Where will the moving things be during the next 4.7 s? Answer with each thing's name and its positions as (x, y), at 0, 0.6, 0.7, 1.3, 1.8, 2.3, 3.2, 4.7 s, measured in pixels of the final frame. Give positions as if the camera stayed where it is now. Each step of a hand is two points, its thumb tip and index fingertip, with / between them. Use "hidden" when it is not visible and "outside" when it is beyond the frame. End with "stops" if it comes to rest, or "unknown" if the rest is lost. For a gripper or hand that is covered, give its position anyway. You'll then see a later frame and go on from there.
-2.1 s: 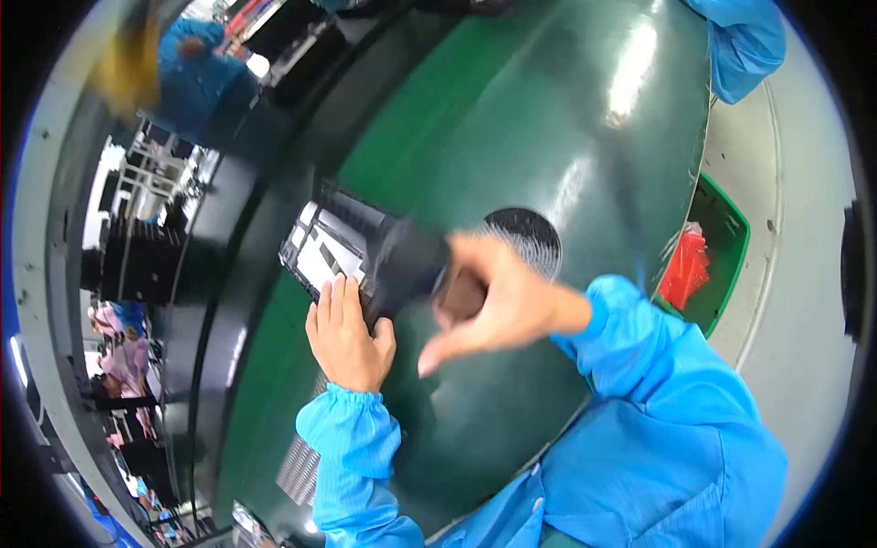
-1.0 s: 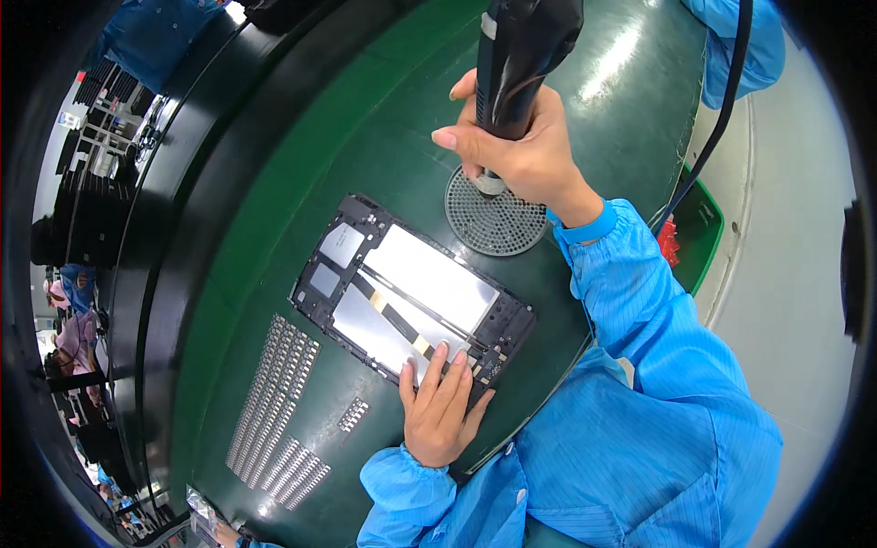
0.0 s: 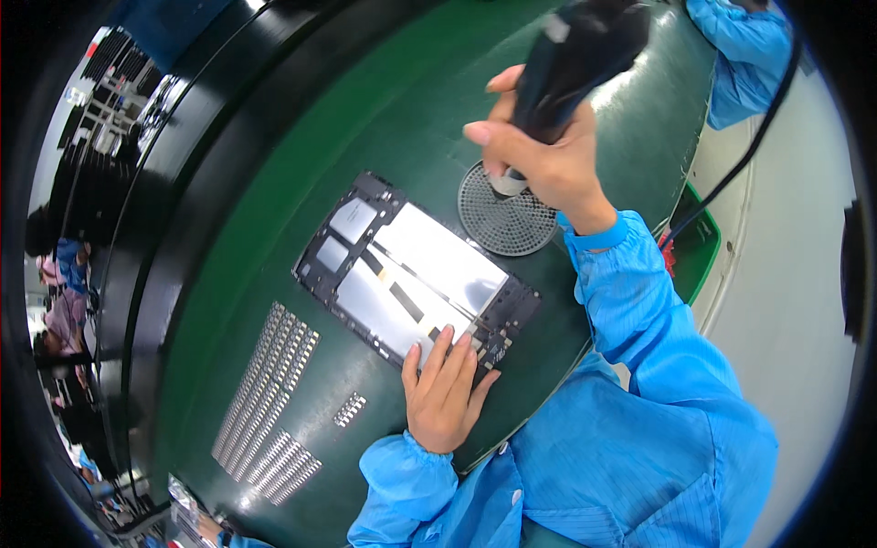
black electric screwdriver: (565, 75) (375, 185) (366, 189) (346, 220) (356, 208) (342, 217) (296, 199) (302, 200)
open tablet chassis with silver panels: (415, 278) (373, 328) stops
short strip of small circuit boards: (349, 408) (349, 408) (349, 408) (353, 405) (362, 409) (370, 404) (361, 410) (361, 410)
left hand: (486, 378)/(470, 354) (492, 408)/(468, 393) (455, 410)/(433, 406) (337, 425)/(330, 416) (356, 427)/(338, 422) (359, 423)/(348, 424) (351, 302)/(349, 299) (352, 299)/(341, 296)
right hand: (474, 133)/(492, 89) (318, 286)/(304, 230) (314, 288)/(299, 235) (312, 293)/(287, 230) (295, 303)/(281, 243) (287, 315)/(268, 271) (269, 309)/(246, 259) (275, 313)/(256, 262)

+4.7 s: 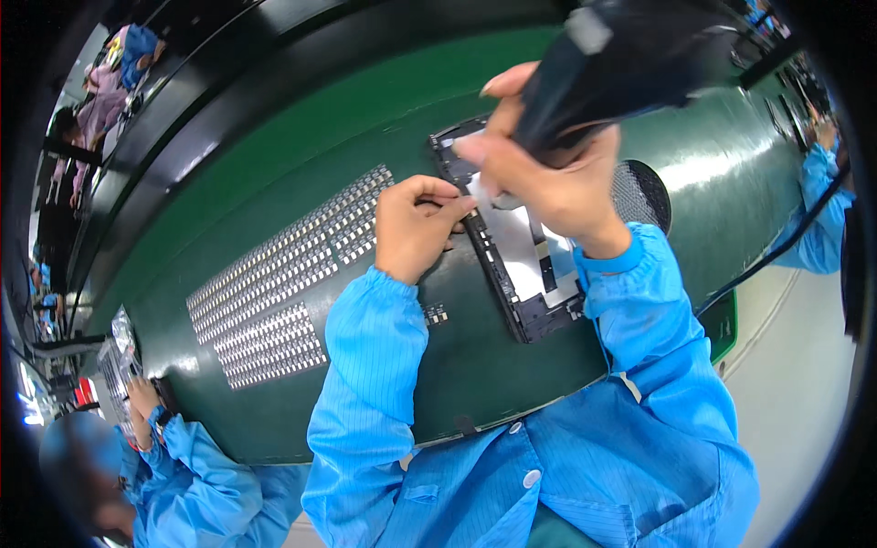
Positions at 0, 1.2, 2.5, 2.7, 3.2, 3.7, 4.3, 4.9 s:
black electric screwdriver: (596, 79) (701, 120) (584, 79) (555, 78) (542, 93) (560, 94) (723, 165) (684, 195)
open tablet chassis with silver panels: (519, 240) (534, 239) (529, 254) (530, 256) (531, 258) (529, 253) (521, 226) (366, 73)
left hand: (467, 205)/(454, 197) (459, 240)/(420, 164) (471, 211)/(449, 167) (469, 210)/(455, 170) (463, 214)/(445, 168) (461, 212)/(440, 168) (555, 340)/(560, 302) (495, 185)/(491, 153)
right hand: (465, 151)/(487, 93) (631, 131)/(651, 114) (458, 158)/(479, 103) (439, 164)/(460, 114) (432, 174)/(448, 127) (445, 172)/(457, 115) (633, 165)/(660, 131) (602, 214)/(630, 165)

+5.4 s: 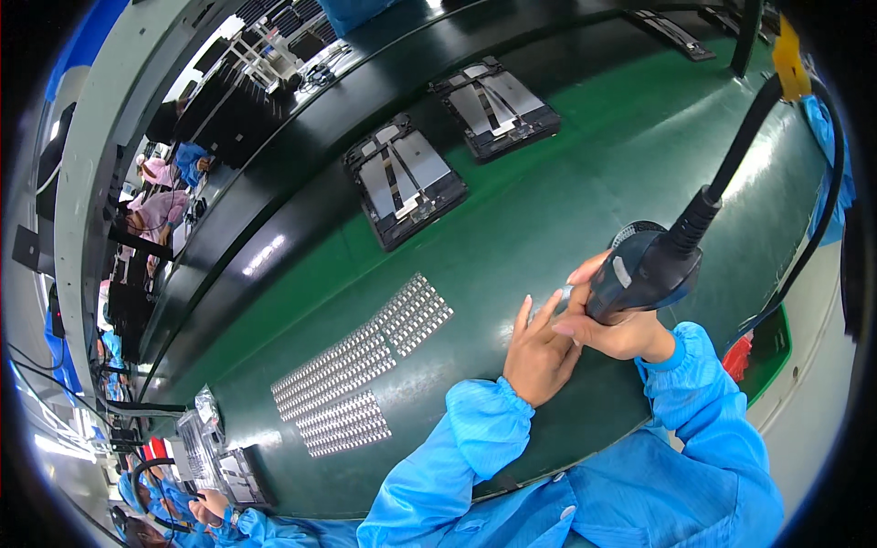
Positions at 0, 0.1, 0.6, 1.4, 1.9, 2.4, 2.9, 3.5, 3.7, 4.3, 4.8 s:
black electric screwdriver: (640, 274) (643, 265) (655, 243) (640, 260) (651, 248) (659, 249) stops
left hand: (578, 344)/(578, 323) (586, 339)/(588, 319) (599, 336)/(600, 324) (604, 335)/(603, 328) (608, 326)/(606, 314) (608, 332)/(603, 323) stops
right hand: (562, 327)/(573, 272) (568, 333)/(574, 265) (600, 298)/(605, 228) (655, 271)/(602, 227) (612, 271)/(611, 223) (617, 276)/(617, 227) (614, 278)/(617, 229) (618, 272)/(619, 226) (620, 271)/(620, 226) (620, 272)/(622, 226) (614, 280)/(618, 231)

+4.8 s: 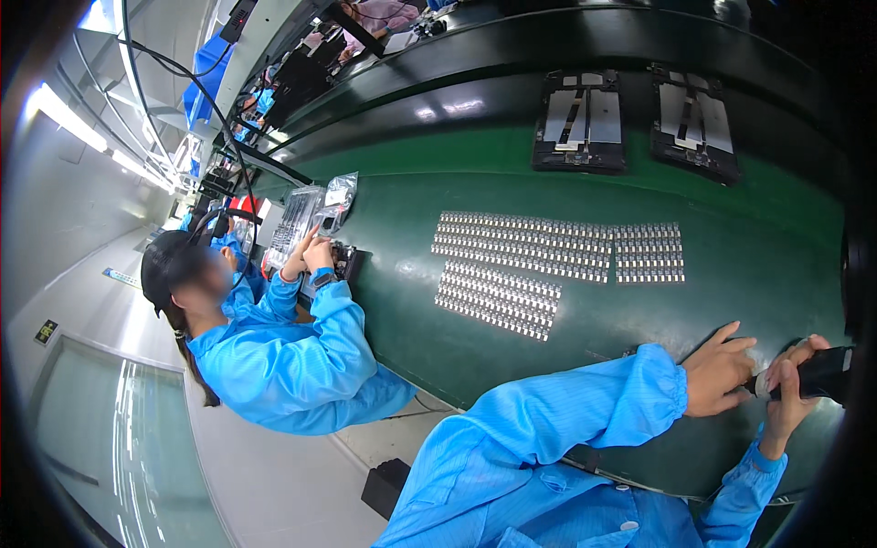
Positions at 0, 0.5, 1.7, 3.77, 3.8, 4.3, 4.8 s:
open tablet chassis with silver panels: (693, 123) (693, 123) (693, 123) (752, 290) (747, 293) (713, 351) (713, 351)
short strip of small circuit boards: hidden hidden hidden hidden hidden (635, 354) (616, 369)
left hand: (738, 400)/(741, 385) (739, 392)/(745, 381) (740, 396)/(740, 385) (710, 333)/(749, 304) (703, 360)/(744, 333) (606, 353)/(616, 339) (604, 370)/(602, 354)
right hand: (788, 363)/(811, 332) (789, 360)/(811, 330) (789, 361)/(810, 329) (804, 363)/(830, 338) (807, 363)/(834, 339) unknown

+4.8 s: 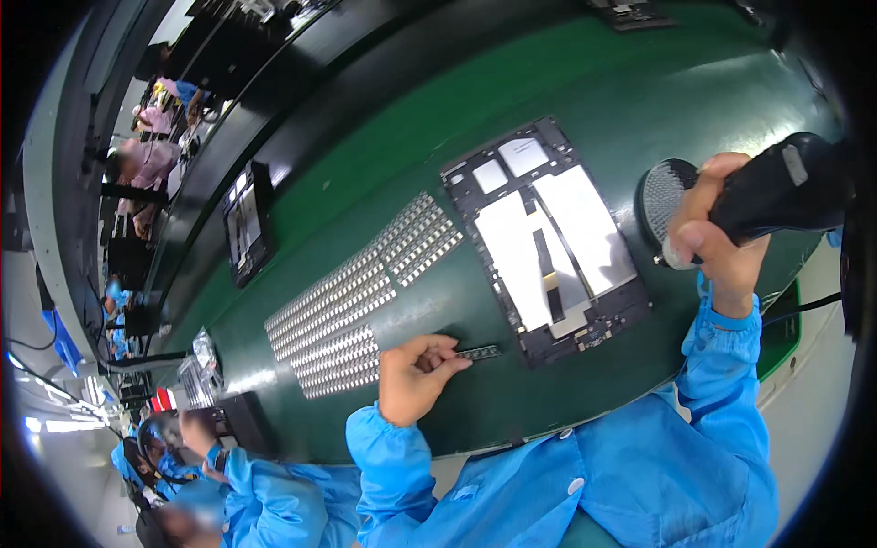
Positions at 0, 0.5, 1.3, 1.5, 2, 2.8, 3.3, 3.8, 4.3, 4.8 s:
black electric screwdriver: (767, 192) (774, 187) (762, 128) (763, 127) (746, 119) (761, 202) (613, 167) (585, 172) (573, 184) (519, 237)
left hand: (467, 360)/(455, 348) (455, 354)/(449, 350) (488, 183)/(479, 185) (492, 174)/(482, 180) (501, 171)/(490, 163) (514, 272)/(513, 267) (522, 266)/(512, 263) (521, 263)/(513, 265) (514, 263)/(514, 269) (506, 251)/(514, 265)
right hand: (685, 226)/(705, 154) (675, 228)/(697, 154) (695, 148)/(713, 128) (695, 141)/(712, 123) (684, 141)/(701, 123) (609, 244)/(635, 168) (499, 245)/(508, 186) (474, 253)/(480, 194) (466, 270)/(476, 220) (457, 290)/(470, 252)

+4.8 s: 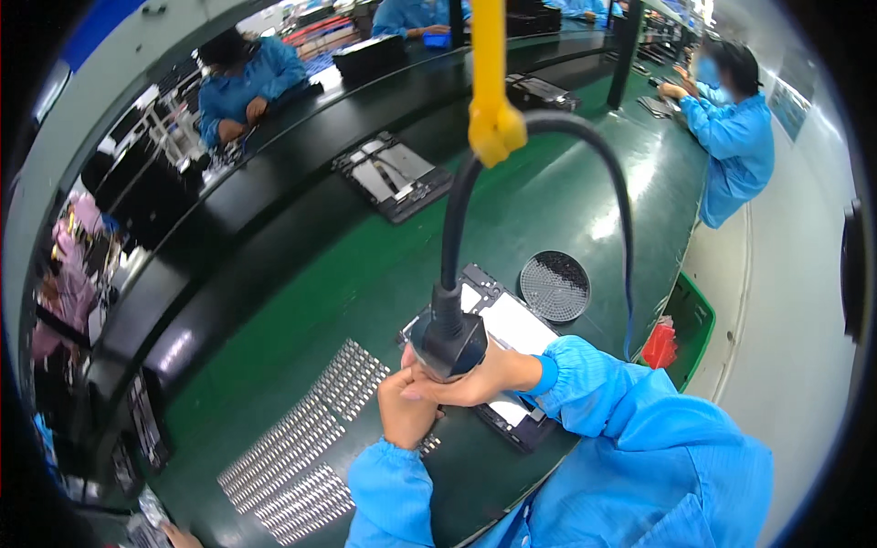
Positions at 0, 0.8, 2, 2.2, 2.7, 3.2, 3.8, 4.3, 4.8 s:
black electric screwdriver: (447, 342) (530, 338) (491, 336) (484, 336) (494, 348) (534, 378) (434, 340) (439, 329) (625, 197)
left hand: (435, 365)/(445, 375) (456, 381)/(450, 385) (462, 382)/(450, 388) (462, 380)/(452, 386) (462, 382)/(452, 387) (461, 379)/(451, 382) (440, 372)/(427, 356) (439, 380)/(432, 373) (440, 377)/(433, 384)
right hand: (411, 397)/(413, 365) (443, 390)/(424, 330) (445, 394)/(436, 327) (440, 398)/(429, 328) (441, 398)/(449, 349) (432, 394)/(441, 364) (425, 391)/(416, 343) (424, 397)/(436, 343) (569, 226)/(580, 207)

